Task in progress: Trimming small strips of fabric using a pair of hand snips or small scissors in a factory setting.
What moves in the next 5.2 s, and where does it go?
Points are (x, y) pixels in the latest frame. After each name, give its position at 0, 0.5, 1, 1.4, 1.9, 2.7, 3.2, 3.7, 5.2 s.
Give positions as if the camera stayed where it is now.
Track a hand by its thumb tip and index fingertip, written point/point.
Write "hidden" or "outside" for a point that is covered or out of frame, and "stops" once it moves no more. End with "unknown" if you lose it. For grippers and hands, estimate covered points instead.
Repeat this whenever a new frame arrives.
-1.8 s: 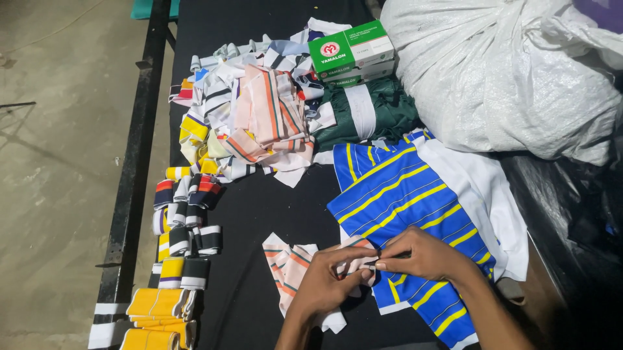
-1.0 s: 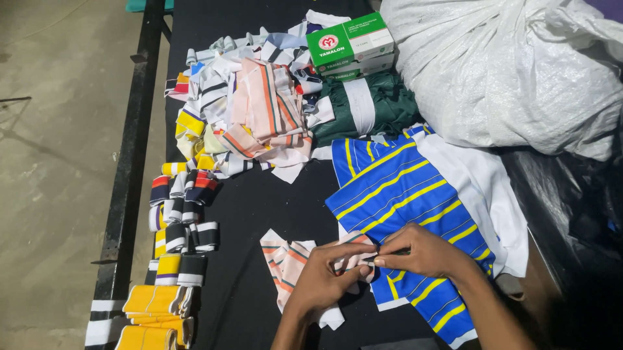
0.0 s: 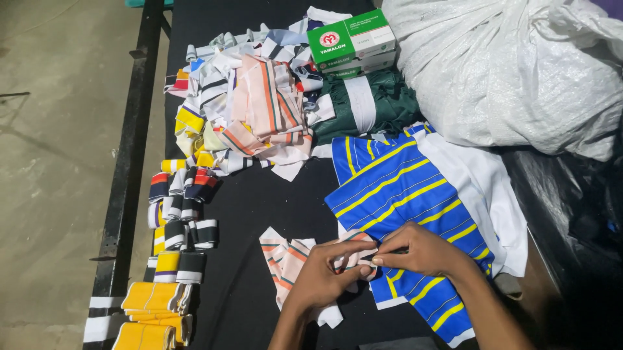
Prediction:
pink striped fabric piece: (349, 257) (350, 257) (351, 259) (351, 258) (350, 256) (353, 251) (347, 255) (353, 250) (338, 247)
thread snips: (386, 256) (384, 257) (383, 257) (383, 257) (392, 251) (402, 224) (397, 231) (399, 231) (383, 247)
left hand: (372, 266)/(377, 247) (372, 267)/(377, 247) (372, 267)/(378, 247) (372, 266)/(378, 245) (360, 263)/(373, 241) (330, 249)/(331, 253) (317, 248)/(343, 235) (340, 250)/(357, 262) (352, 251)/(350, 237)
right hand: (374, 263)/(377, 271) (373, 264)/(374, 272) (373, 264)/(378, 273) (372, 264)/(384, 275) (385, 259)/(373, 254) (383, 236)/(392, 234) (378, 242)/(385, 239) (378, 244)/(382, 237) (380, 252)/(367, 246)

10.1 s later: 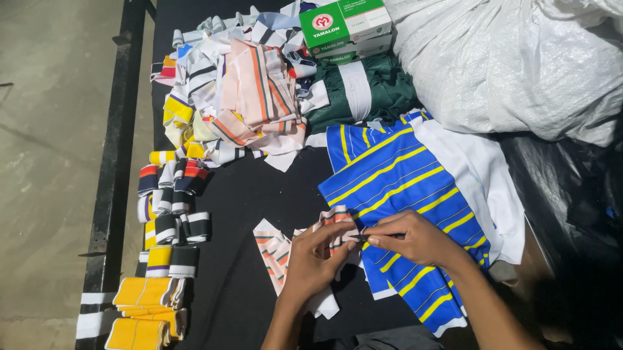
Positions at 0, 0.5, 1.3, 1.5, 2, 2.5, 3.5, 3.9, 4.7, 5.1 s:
left hand: (354, 242)/(354, 226) (355, 243)/(355, 226) (360, 244)/(359, 225) (358, 244)/(358, 226) (362, 244)/(359, 225) (361, 245)/(360, 225) (354, 247)/(354, 240) (355, 246)/(357, 239) stops

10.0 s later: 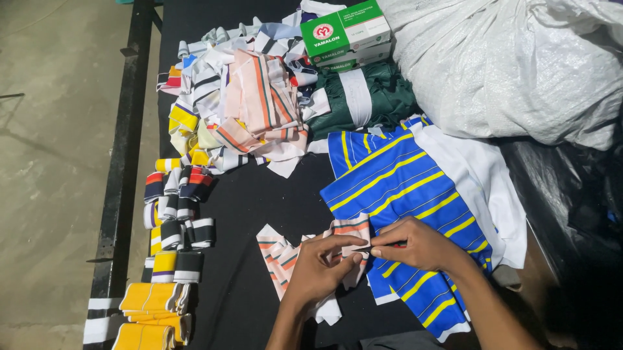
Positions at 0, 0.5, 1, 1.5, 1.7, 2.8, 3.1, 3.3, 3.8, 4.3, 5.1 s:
right hand: (373, 253)/(363, 247) (372, 253)/(362, 253) (373, 253)/(364, 246) (371, 253)/(372, 261) (372, 254)/(363, 253) (372, 256)/(363, 253) (371, 256)/(363, 255) (372, 256)/(361, 253) (375, 253)/(364, 249) stops

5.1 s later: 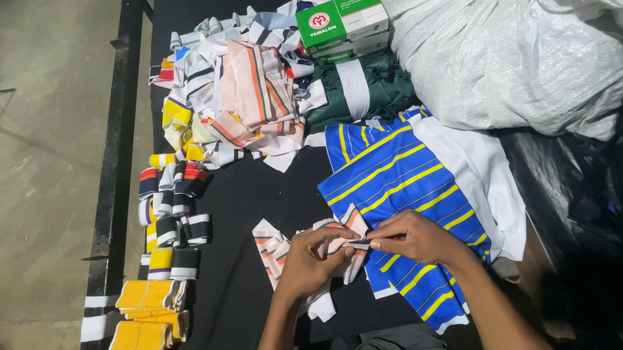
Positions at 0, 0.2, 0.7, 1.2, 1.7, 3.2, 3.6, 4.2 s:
pink striped fabric piece: (344, 245) (343, 244) (345, 247) (345, 245) (344, 244) (344, 247) (343, 242) (345, 263)
thread snips: (378, 240) (378, 240) (378, 241) (378, 241) (378, 240) (379, 243) (388, 231) (395, 227)
left hand: (355, 248)/(355, 238) (356, 248)/(356, 236) (362, 252)/(362, 240) (359, 250)/(361, 237) (353, 246)/(356, 239) (356, 252)/(359, 233) (346, 243)/(342, 217) (343, 256)/(344, 240)
right hand: (372, 246)/(361, 241) (374, 246)/(363, 238) (371, 248)/(360, 244) (372, 247)/(361, 242) (373, 247)/(363, 241) (374, 250)/(362, 245) (384, 232)/(367, 232) (381, 247)/(373, 241)

